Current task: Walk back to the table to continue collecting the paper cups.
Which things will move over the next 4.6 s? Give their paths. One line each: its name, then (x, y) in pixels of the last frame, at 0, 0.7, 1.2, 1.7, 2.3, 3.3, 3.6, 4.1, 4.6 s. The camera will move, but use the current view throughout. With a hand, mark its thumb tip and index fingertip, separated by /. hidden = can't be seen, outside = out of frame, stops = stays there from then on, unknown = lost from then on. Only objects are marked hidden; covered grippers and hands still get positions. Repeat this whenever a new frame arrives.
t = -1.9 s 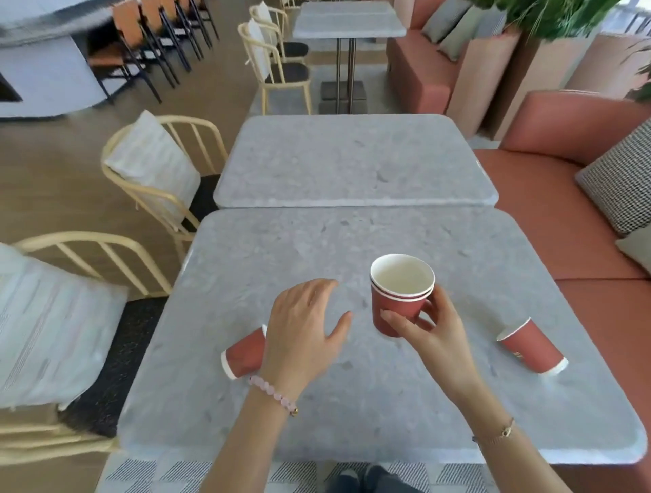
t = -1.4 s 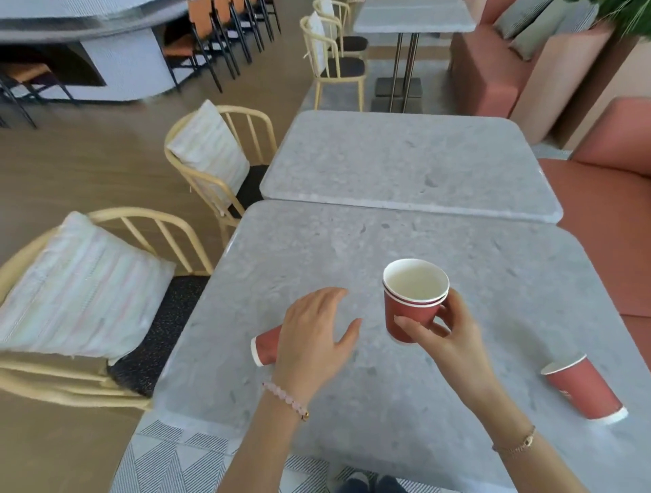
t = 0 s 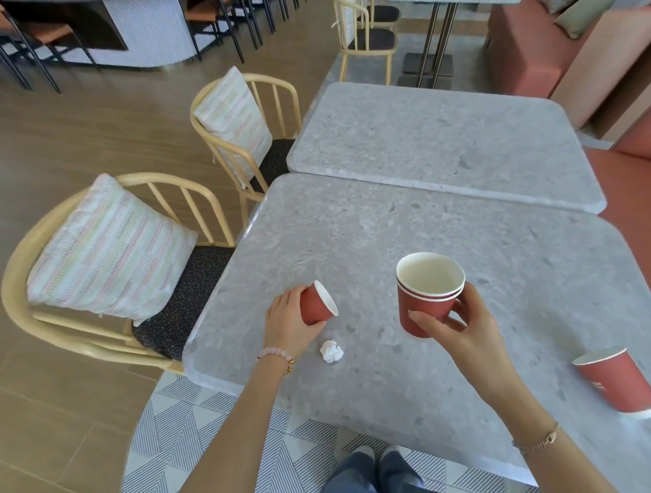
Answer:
stack of red paper cups: (428, 294) (478, 302) (480, 316) (481, 315) (510, 286) (630, 340) outside outside outside
red paper cup: (315, 304) (402, 267) (479, 226) (516, 267) hidden hidden hidden hidden hidden
left hand: (325, 319)/(305, 286) (410, 287)/(382, 250) (484, 246)/(448, 201) (527, 298)/(482, 247) (490, 280)/(472, 242) (514, 333)/(511, 290) (557, 364)/(554, 323) (623, 406)/(620, 365) outside/(647, 371)
right hand: (412, 317)/(432, 280) (458, 325)/(485, 286) (464, 338)/(489, 297) (465, 321)/(489, 281) (487, 309)/(520, 275) (583, 354)/(646, 332) (631, 405)/outside outside outside

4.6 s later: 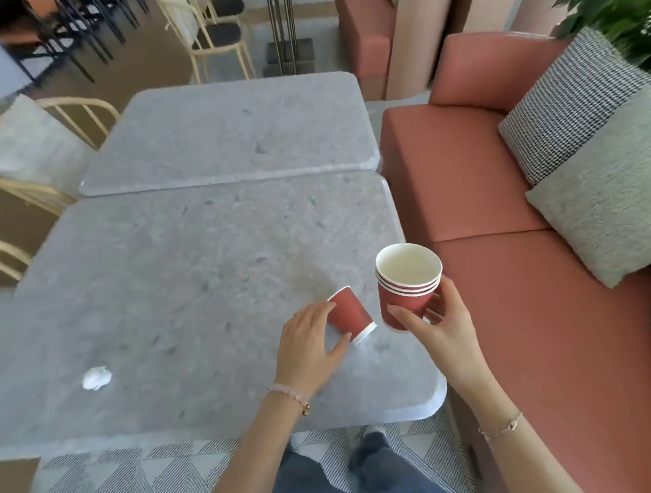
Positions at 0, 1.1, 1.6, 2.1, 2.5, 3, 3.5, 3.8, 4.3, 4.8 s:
stack of red paper cups: (408, 287) (407, 292) (410, 290) (402, 279) (378, 276) (366, 275) (367, 257) (370, 246) (379, 243) (364, 248)
red paper cup: (351, 314) (347, 310) (353, 303) (338, 260) (314, 208) (351, 212) (362, 229) hidden hidden hidden
left hand: (347, 333)/(334, 304) (362, 312)/(337, 314) (368, 310)/(341, 298) (357, 273)/(325, 251) (333, 227)/(299, 198) (368, 243)/(337, 205) (362, 253)/(333, 210) (348, 237)/(327, 200) (323, 253)/(308, 222) (306, 269)/(291, 241)
right hand: (387, 312)/(413, 273) (393, 317)/(411, 281) (396, 313)/(413, 279) (389, 301)/(408, 264) (367, 299)/(383, 259) (351, 284)/(367, 247) (354, 276)/(373, 239) (358, 272)/(375, 232) (363, 270)/(383, 229) (351, 280)/(368, 231)

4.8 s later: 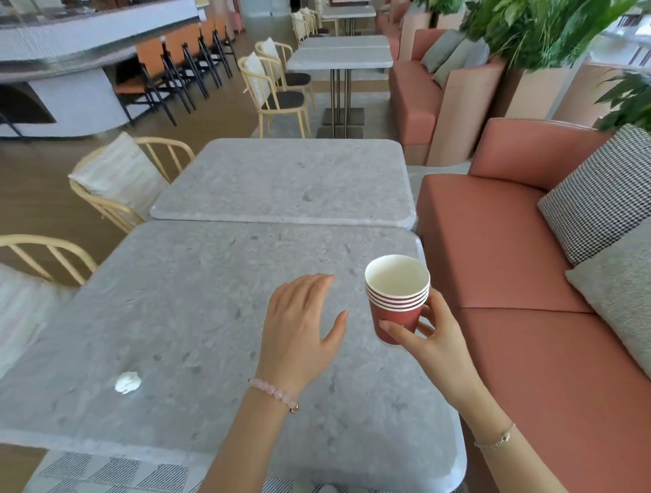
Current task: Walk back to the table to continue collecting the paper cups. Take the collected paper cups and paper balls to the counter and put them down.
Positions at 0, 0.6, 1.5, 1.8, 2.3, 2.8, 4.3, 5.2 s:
stack of red paper cups: (397, 299) (266, 315) (111, 334) (116, 335) (134, 332) (83, 311) outside outside
crumpled white paper ball: (127, 382) (127, 382) (127, 382) (127, 382) (125, 376) (8, 340) outside outside
left hand: (342, 309)/(331, 282) (198, 348)/(192, 326) (88, 382)/(84, 360) (118, 389)/(116, 367) (123, 381)/(126, 367) (18, 341)/(2, 331) outside outside
right hand: (381, 327)/(402, 283) (257, 347)/(268, 302) (100, 362)/(117, 322) (104, 364)/(123, 324) (117, 359)/(144, 320) (77, 341)/(86, 301) outside outside

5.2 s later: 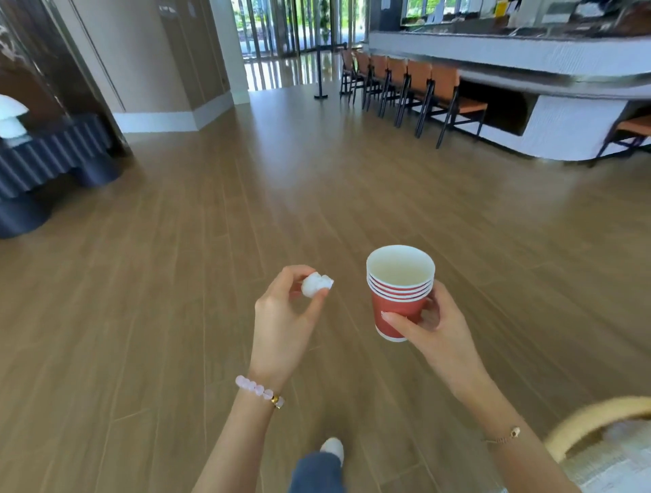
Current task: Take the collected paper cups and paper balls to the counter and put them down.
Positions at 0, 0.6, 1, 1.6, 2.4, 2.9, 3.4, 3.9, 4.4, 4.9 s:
stack of red paper cups: (400, 292) (487, 184) (593, 162) outside outside outside outside outside outside outside
crumpled white paper ball: (316, 285) (437, 159) (546, 135) outside outside outside outside outside outside outside
left hand: (327, 289)/(324, 279) (442, 170)/(444, 159) (549, 146)/(553, 136) outside outside outside outside outside outside outside
right hand: (384, 321)/(404, 279) (468, 196)/(495, 178) (569, 173)/(601, 157) outside outside outside outside outside outside outside

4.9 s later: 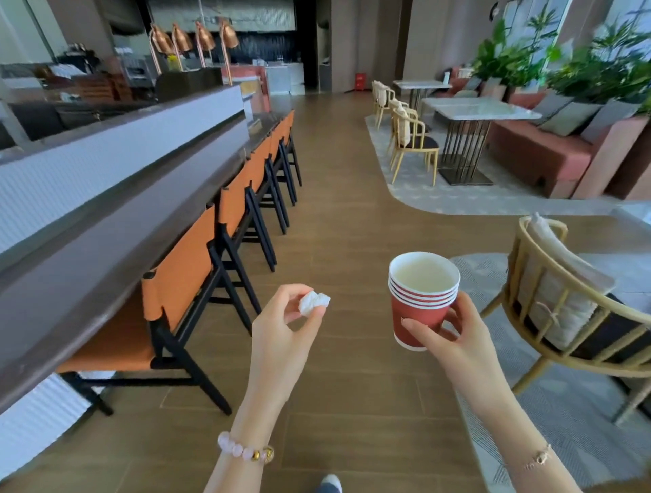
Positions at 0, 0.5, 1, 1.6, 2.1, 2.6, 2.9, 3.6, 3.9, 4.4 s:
stack of red paper cups: (422, 300) (376, 183) (371, 136) (366, 119) (355, 102) (354, 93) (353, 90) (345, 81) (343, 83) (344, 76)
crumpled white paper ball: (313, 303) (316, 181) (336, 134) (339, 117) (334, 101) (337, 90) (337, 88) (332, 80) (331, 81) (334, 75)
left hand: (325, 306)/(322, 296) (322, 184)/(321, 177) (339, 136)/(338, 131) (341, 118)/(340, 114) (336, 102)/(335, 98) (338, 91)/(338, 88) (338, 90)/(338, 86) (333, 81)/(333, 78) (332, 82)/(331, 79) (335, 76)/(335, 74)
right hand: (403, 326)/(424, 290) (362, 195)/(378, 178) (363, 146)/(373, 132) (360, 125)/(368, 116) (350, 107)/(356, 101) (350, 96)/(355, 91) (350, 94)/(354, 88) (342, 85)/(346, 80) (340, 85)/(344, 82) (342, 79)/(345, 75)

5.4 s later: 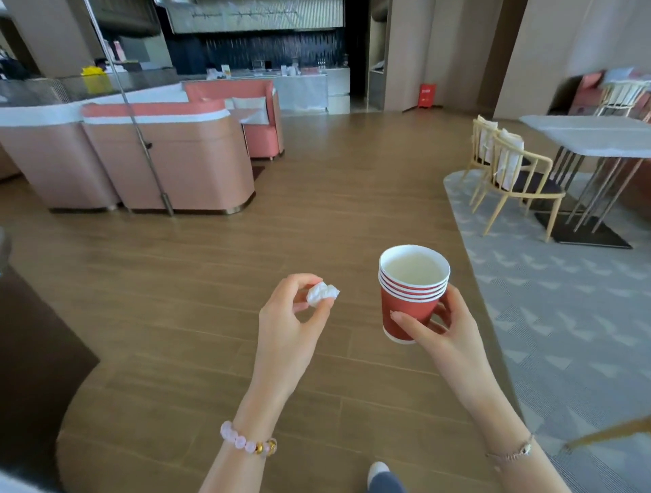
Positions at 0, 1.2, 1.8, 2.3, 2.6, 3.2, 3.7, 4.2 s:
stack of red paper cups: (413, 293) (287, 145) (234, 131) (204, 119) (182, 121) (124, 116) (75, 115) (33, 120)
crumpled white paper ball: (322, 294) (256, 144) (211, 132) (185, 122) (162, 123) (105, 117) (57, 116) (13, 120)
left hand: (334, 296)/(331, 285) (260, 146)/(259, 139) (214, 134)/(212, 129) (188, 123)/(186, 119) (165, 123)/(163, 122) (107, 117)/(105, 115) (59, 117)/(57, 114) (15, 120)/(12, 118)
right hand: (393, 320)/(414, 282) (283, 154)/(288, 141) (232, 138)/(233, 128) (204, 125)/(202, 116) (182, 127)/(179, 119) (124, 121)/(121, 114) (76, 121)/(72, 113) (35, 124)/(31, 118)

